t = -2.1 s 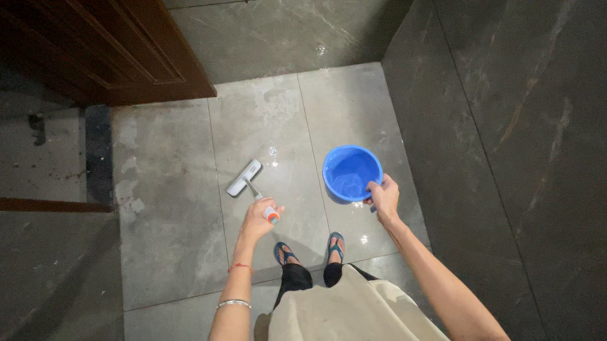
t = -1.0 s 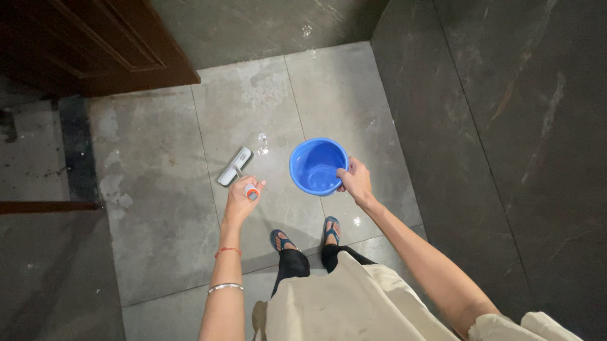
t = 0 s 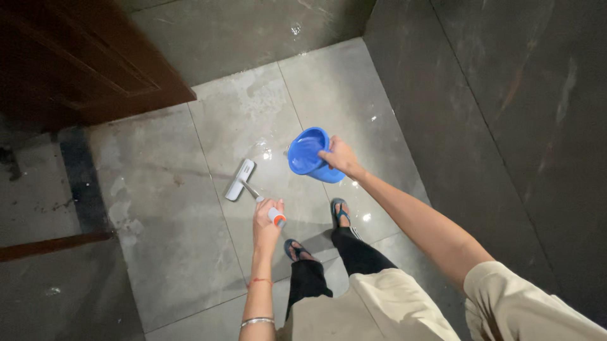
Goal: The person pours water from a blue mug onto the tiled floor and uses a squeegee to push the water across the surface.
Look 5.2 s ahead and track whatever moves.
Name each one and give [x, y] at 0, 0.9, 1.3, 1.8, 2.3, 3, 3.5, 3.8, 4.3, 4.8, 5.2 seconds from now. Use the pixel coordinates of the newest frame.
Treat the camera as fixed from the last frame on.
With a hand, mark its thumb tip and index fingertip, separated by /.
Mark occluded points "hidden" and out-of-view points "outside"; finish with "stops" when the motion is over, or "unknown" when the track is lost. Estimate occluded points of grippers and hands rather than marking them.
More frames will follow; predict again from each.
blue plastic mug: [314, 156] [339, 138] [362, 138] [360, 123] [302, 121] [276, 95] [264, 93] [260, 90] [306, 81] [310, 84] [318, 77]
white long-handled squeegee: [257, 197] [259, 188] [251, 193] [257, 197] [261, 184] [268, 167] [271, 161] [262, 165] [245, 157] [237, 155] [233, 150]
left hand: [282, 201]/[277, 211] [273, 187]/[269, 196] [263, 193]/[259, 205] [270, 201]/[265, 211] [285, 186]/[278, 186] [296, 161]/[294, 151] [302, 154]/[301, 144] [286, 158]/[281, 145] [259, 157]/[253, 144] [250, 155]/[242, 147] [242, 149]/[229, 141]
right hand: [321, 155]/[332, 151] [351, 144]/[359, 138] [362, 135]/[373, 134] [364, 124]/[372, 122] [304, 128]/[312, 117] [277, 101]/[288, 92] [256, 111]/[262, 95] [263, 99]/[273, 88] [301, 107]/[301, 89] [303, 104]/[309, 88] [309, 97]/[316, 82]

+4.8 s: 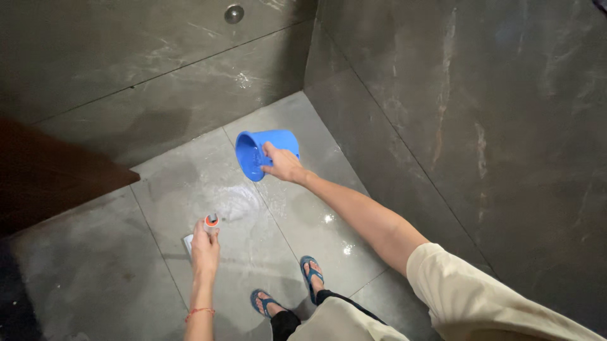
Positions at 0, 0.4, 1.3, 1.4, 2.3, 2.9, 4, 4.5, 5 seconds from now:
blue plastic mug: [266, 152] [283, 143] [311, 119] [307, 124] [271, 201] [274, 309] outside stops
white long-handled squeegee: [204, 232] [200, 226] [216, 247] [217, 248] [216, 209] [214, 242] [207, 265] [217, 267] [238, 244]
left hand: [217, 230]/[209, 222] [209, 224]/[195, 217] [237, 230]/[227, 223] [240, 230]/[232, 222] [247, 206]/[247, 198] [244, 252]/[246, 245] [237, 271]/[238, 263] [245, 272]/[245, 262] [251, 268]/[256, 261]
right hand: [263, 169]/[267, 153] [267, 164]/[272, 148] [274, 163]/[260, 156] [272, 167]/[259, 158] [260, 209]/[264, 194] [256, 267]/[270, 254] [246, 287]/[263, 278] [244, 285]/[256, 284] [257, 286]/[262, 274]

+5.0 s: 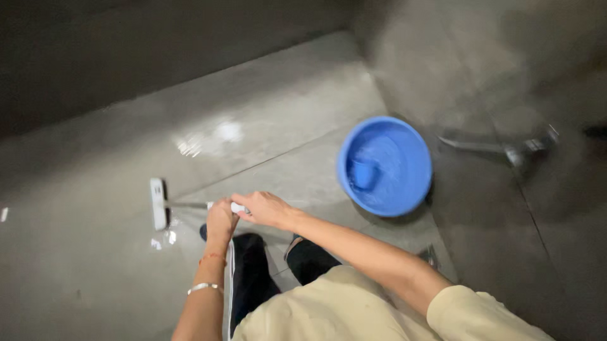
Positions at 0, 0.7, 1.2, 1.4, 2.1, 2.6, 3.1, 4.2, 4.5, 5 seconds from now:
white long-handled squeegee: [197, 206] [204, 140] [201, 107] [199, 98] [227, 109] [168, 91] [212, 110] [207, 88] [219, 93] [161, 90]
left hand: [237, 212]/[236, 204] [240, 167]/[231, 151] [246, 141]/[216, 129] [250, 135]/[217, 116] [264, 138]/[251, 123] [238, 128]/[203, 125] [208, 128]/[186, 117] [187, 128]/[171, 125] [188, 127]/[174, 125] [208, 140]/[193, 140]
right hand: [240, 215]/[236, 204] [259, 172]/[241, 165] [254, 137]/[239, 129] [252, 134]/[239, 126] [287, 133]/[263, 131] [212, 126]/[194, 114] [276, 136]/[256, 132] [271, 107]/[256, 110] [285, 111]/[265, 113] [217, 113]/[200, 111]

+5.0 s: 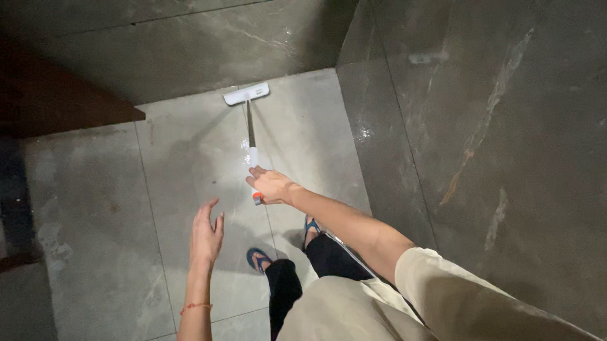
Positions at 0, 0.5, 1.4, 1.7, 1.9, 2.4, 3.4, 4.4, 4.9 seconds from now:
white long-handled squeegee: [252, 142] [266, 229] [272, 221] [268, 211] [253, 169] [263, 201] [242, 184] [239, 239] [227, 184]
left hand: [221, 213]/[215, 199] [213, 224]/[207, 209] [253, 280]/[253, 256] [267, 274]/[267, 253] [262, 258]/[257, 236] [295, 274]/[279, 228] [269, 253]/[253, 220] [273, 313]/[259, 271] [257, 246]/[243, 219]
right hand: [258, 196]/[252, 180] [278, 305]/[263, 285] [298, 292]/[287, 280] [296, 277]/[283, 263] [262, 226]/[259, 213] [299, 264]/[281, 248] [259, 237]/[250, 224] [268, 292]/[264, 281] [254, 231]/[249, 223]

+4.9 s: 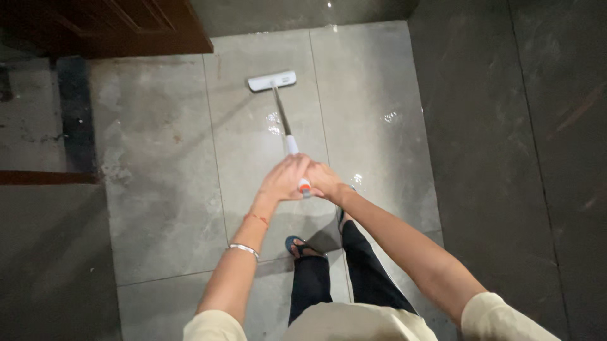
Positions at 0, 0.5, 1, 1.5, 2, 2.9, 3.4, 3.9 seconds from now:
white long-handled squeegee: [288, 131] [274, 176] [286, 176] [277, 135] [281, 162] [279, 120] [292, 134] [268, 110]
left hand: [319, 195]/[306, 166] [306, 247]/[292, 209] [290, 239]/[279, 187] [234, 271]/[232, 276] [243, 277]/[238, 282] [270, 237]/[267, 243] [291, 171]/[288, 170] [269, 141]/[273, 142]
right hand: [307, 185]/[302, 177] [290, 243]/[290, 233] [296, 236]/[290, 219] [277, 191]/[272, 178] [285, 217]/[278, 205] [291, 174]/[282, 163] [313, 181]/[296, 163] [271, 141]/[278, 139]

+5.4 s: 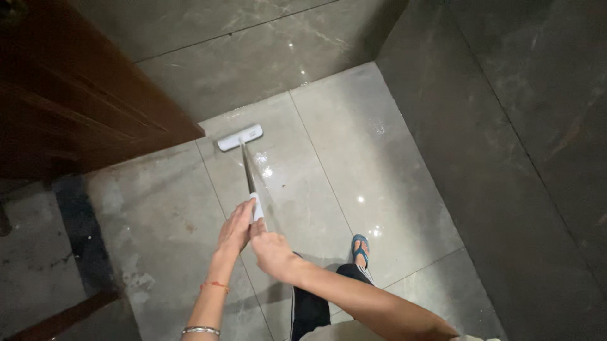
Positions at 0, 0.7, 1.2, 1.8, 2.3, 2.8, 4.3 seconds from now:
white long-handled squeegee: [253, 189] [247, 171] [245, 172] [247, 192] [259, 197] [244, 163] [263, 164]
left hand: [252, 224]/[252, 198] [254, 225]/[251, 198] [255, 226]/[250, 199] [262, 215]/[257, 195] [276, 231]/[275, 209] [267, 203]/[253, 167] [295, 196]/[287, 183]
right hand: [268, 252]/[259, 224] [269, 225]/[258, 199] [267, 223]/[259, 204] [265, 244]/[257, 225] [260, 261]/[264, 239] [255, 202]/[255, 191] [282, 212]/[276, 198]

